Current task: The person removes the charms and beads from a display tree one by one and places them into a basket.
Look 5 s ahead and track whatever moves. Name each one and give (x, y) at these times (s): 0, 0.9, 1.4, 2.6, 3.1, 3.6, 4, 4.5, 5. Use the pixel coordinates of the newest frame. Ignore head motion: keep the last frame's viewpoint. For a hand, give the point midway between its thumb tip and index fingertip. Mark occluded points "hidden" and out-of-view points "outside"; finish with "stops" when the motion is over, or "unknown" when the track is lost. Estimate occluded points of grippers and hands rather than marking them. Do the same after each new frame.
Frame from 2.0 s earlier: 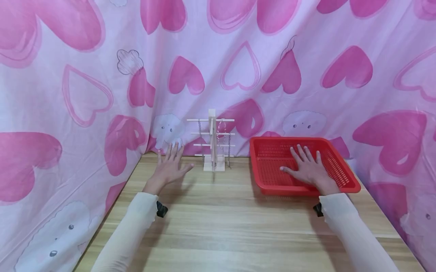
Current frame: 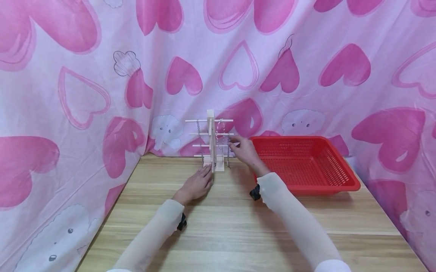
silver chain with bar pendant: (228, 152) (229, 151) (231, 152) (245, 140) (252, 132) (264, 130) (268, 132) (270, 138) (267, 148)
right hand: (229, 141) (230, 137) (234, 133) (247, 120) (258, 111) (270, 108) (274, 111) (277, 122) (274, 132)

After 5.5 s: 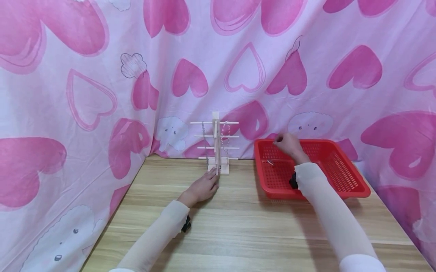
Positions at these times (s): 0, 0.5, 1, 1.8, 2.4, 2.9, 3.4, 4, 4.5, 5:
right hand: (276, 143) (276, 148) (276, 153) (272, 147) (250, 137) (230, 133) (221, 130) (224, 129) (226, 129) (233, 128)

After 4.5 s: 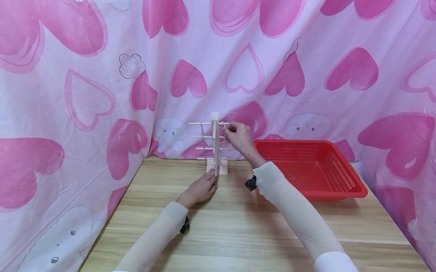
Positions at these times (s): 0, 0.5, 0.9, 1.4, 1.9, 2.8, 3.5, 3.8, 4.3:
white beaded necklace: (224, 136) (228, 135) (232, 134) (238, 132) (243, 129) (256, 127) (269, 121) (275, 118) (286, 121)
right hand: (225, 130) (232, 129) (238, 128) (245, 127) (251, 124) (264, 116) (277, 106) (284, 104) (295, 108)

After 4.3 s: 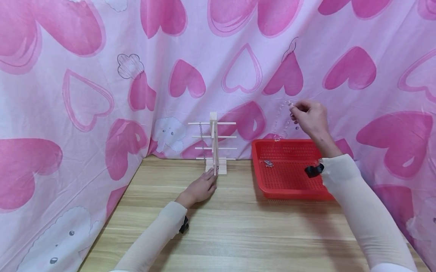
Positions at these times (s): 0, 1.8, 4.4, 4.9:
white beaded necklace: (285, 121) (289, 149) (301, 170) (301, 170)
right hand: (293, 107) (299, 138) unknown

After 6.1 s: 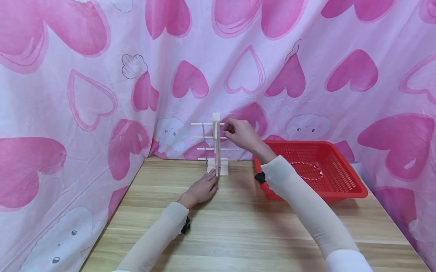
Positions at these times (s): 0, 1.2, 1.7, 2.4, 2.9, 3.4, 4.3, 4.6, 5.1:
thin chain with ring charm: (219, 150) (219, 150) (219, 150) (219, 150) (220, 152) (219, 152) (223, 151) (224, 149) (230, 147)
right hand: (224, 132) (219, 126) (219, 125) (220, 127) (219, 128) (218, 128) (222, 125) (225, 123) (231, 119)

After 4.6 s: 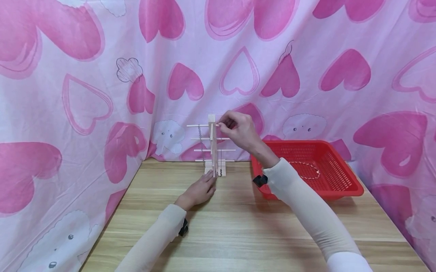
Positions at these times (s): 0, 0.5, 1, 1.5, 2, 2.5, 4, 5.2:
thin chain with ring charm: (220, 150) (226, 147) (232, 144) (240, 140) (249, 138) (257, 136) (285, 137) (302, 142)
right hand: (219, 124) (225, 120) (233, 116) (243, 111) (253, 108) (263, 105) (297, 106) (318, 109)

